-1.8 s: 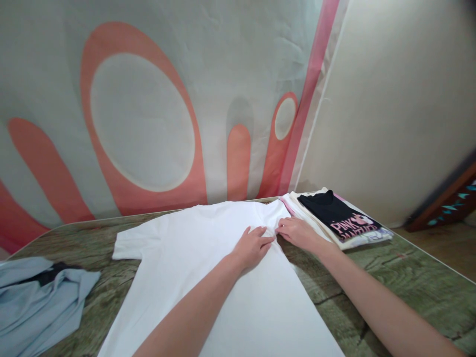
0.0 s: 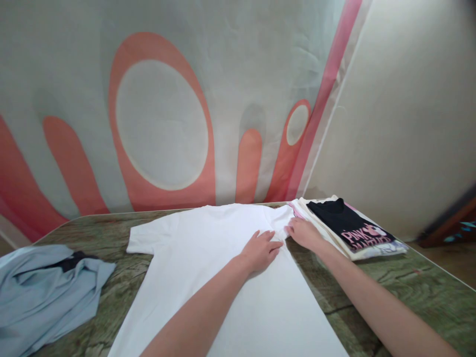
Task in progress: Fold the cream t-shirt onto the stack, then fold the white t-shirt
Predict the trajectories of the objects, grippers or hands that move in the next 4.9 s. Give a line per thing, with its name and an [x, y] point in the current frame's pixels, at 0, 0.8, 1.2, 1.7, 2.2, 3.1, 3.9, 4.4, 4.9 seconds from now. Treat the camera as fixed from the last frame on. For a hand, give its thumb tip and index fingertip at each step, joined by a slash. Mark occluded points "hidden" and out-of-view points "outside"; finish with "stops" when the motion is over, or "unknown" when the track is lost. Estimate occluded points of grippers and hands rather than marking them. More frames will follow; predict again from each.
white t-shirt: [227, 280] [230, 280] [233, 279] [234, 280] [232, 282] [236, 283] [237, 270] [240, 271] [238, 284]
left hand: [279, 250]/[284, 245] [280, 244]/[271, 227] [278, 239]/[270, 223] [282, 243]/[272, 224] [278, 241]/[276, 232] [230, 249]/[228, 232] [240, 294]/[243, 266] [189, 316]/[189, 280] [189, 346]/[196, 299]
right hand: [287, 228]/[288, 228] [288, 212]/[289, 205] [283, 233]/[289, 240] [284, 236]/[288, 239] [297, 258]/[287, 244] [293, 273]/[285, 247] [258, 287]/[253, 259] [295, 290]/[290, 264] [287, 306]/[279, 272]

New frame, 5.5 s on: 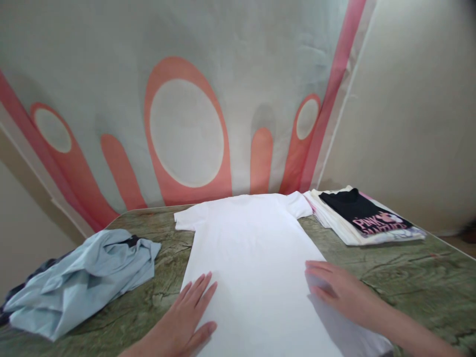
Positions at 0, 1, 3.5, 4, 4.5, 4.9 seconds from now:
white t-shirt: [255, 262] [250, 249] [242, 256] stops
left hand: [213, 324]/[220, 284] [300, 222]/[288, 212] [259, 194]/[261, 194] [253, 201]/[249, 197] unknown
right hand: [314, 285]/[304, 268] [298, 203]/[302, 205] unknown

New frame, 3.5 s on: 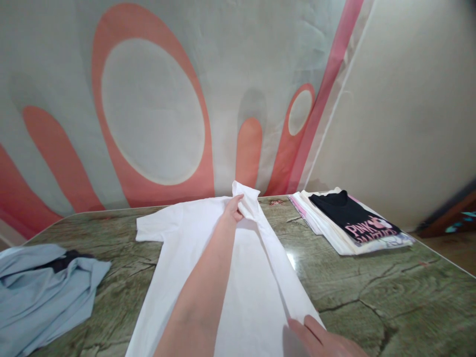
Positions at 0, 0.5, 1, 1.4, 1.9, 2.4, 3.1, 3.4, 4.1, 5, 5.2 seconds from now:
left hand: [245, 197]/[247, 196] [238, 204]/[234, 199] unknown

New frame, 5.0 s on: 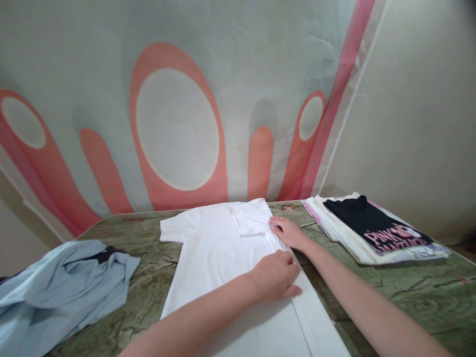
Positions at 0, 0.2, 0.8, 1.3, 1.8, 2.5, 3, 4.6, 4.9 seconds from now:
white t-shirt: [242, 277] [242, 274] [245, 268] [244, 269] [244, 268] [246, 265] [247, 265] [247, 265] [249, 270]
left hand: [303, 293]/[295, 278] [323, 329]/[314, 301] [289, 205]/[287, 201] [281, 199]/[277, 202] [281, 201]/[278, 196] [254, 213]/[247, 213] [252, 213]/[251, 213] [254, 213]/[247, 209] [256, 218]/[252, 214]
right hand: [273, 227]/[267, 223] [267, 227]/[264, 217] [266, 229]/[265, 218] [266, 228]/[266, 217] [265, 227]/[264, 218] [288, 207]/[285, 202] [283, 205]/[278, 202] [279, 199]/[278, 196] [277, 221]/[274, 212]

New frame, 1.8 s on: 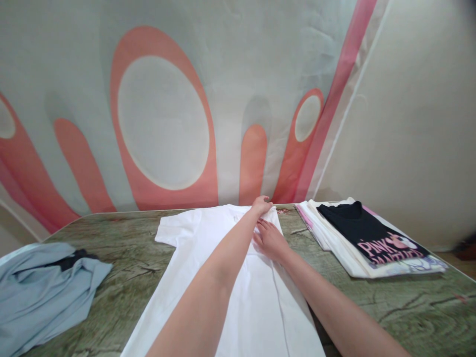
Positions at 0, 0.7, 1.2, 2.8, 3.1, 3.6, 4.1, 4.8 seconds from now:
left hand: [273, 205]/[270, 199] [243, 217]/[236, 217] [241, 217]/[240, 217] [243, 217]/[236, 212] [245, 223]/[241, 218] [241, 217]/[242, 215] [261, 223]/[265, 223] [283, 231]/[280, 220]
right hand: [254, 234]/[253, 223] [280, 211]/[277, 206] [274, 209]/[270, 206] [271, 202]/[270, 200] [266, 227]/[264, 217] [259, 271]/[256, 244] [278, 228]/[277, 222] [308, 210]/[307, 208]

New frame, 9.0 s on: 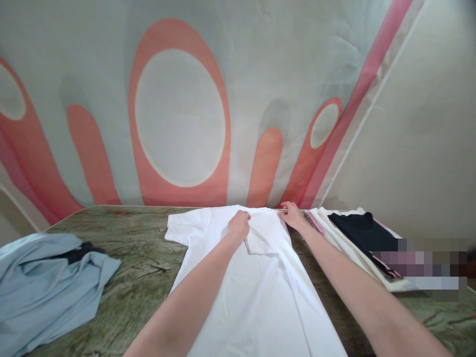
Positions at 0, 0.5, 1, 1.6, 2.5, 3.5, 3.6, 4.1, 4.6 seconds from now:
white t-shirt: [243, 279] [244, 292] [246, 308] [246, 319] stops
left hand: [244, 221]/[250, 219] [245, 218]/[249, 217] [273, 250]/[275, 239] [289, 302]/[286, 273] [258, 250]/[260, 251] [280, 275]/[282, 271] [279, 275]/[282, 271] [282, 275]/[283, 272] [280, 270]/[287, 262]
right hand: [280, 213]/[280, 206] [296, 327]/[294, 318] [312, 318]/[315, 327] [306, 310]/[315, 321] [292, 265]/[282, 251] [292, 271]/[284, 254] stops

